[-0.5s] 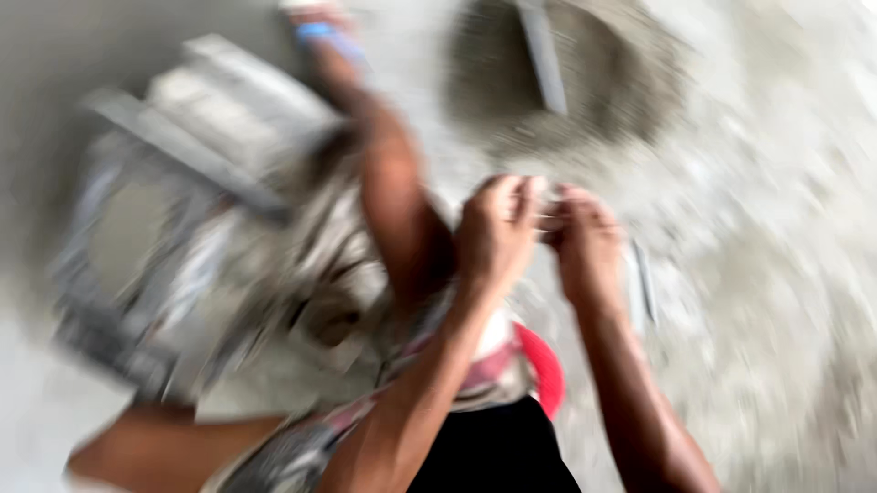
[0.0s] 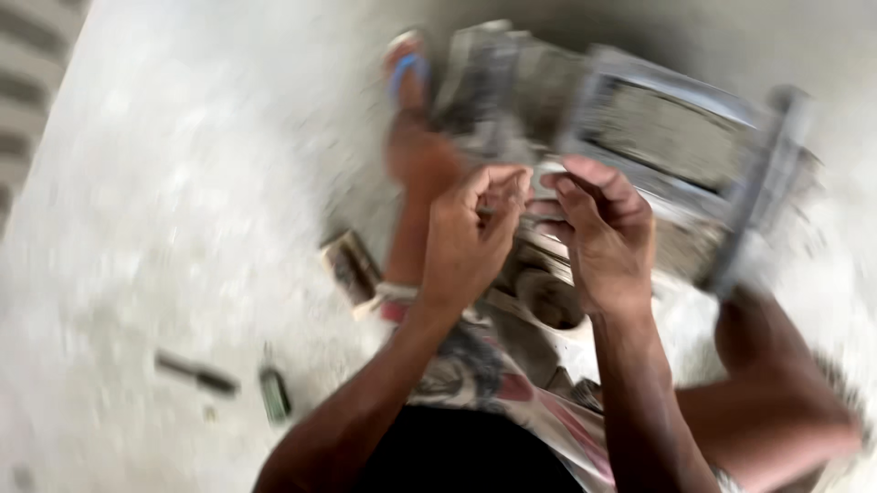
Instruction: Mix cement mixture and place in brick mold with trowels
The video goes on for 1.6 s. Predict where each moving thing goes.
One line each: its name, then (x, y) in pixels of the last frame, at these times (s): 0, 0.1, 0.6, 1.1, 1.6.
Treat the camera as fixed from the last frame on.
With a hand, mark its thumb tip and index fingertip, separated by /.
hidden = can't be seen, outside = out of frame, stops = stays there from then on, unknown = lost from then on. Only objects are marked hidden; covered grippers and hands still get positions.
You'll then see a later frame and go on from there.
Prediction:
wooden hand float trowel: (351, 270) (351, 270) (351, 270) (302, 203) (740, 85)
left hand: (517, 174)/(528, 161) (386, 163)/(399, 162) (357, 272)/(327, 276) (289, 200)/(286, 182) (762, 104)/(768, 39)
right hand: (564, 183)/(566, 164) (417, 162)/(415, 146) (335, 261)/(333, 252) (319, 161)/(321, 142) (850, 230)/(871, 219)

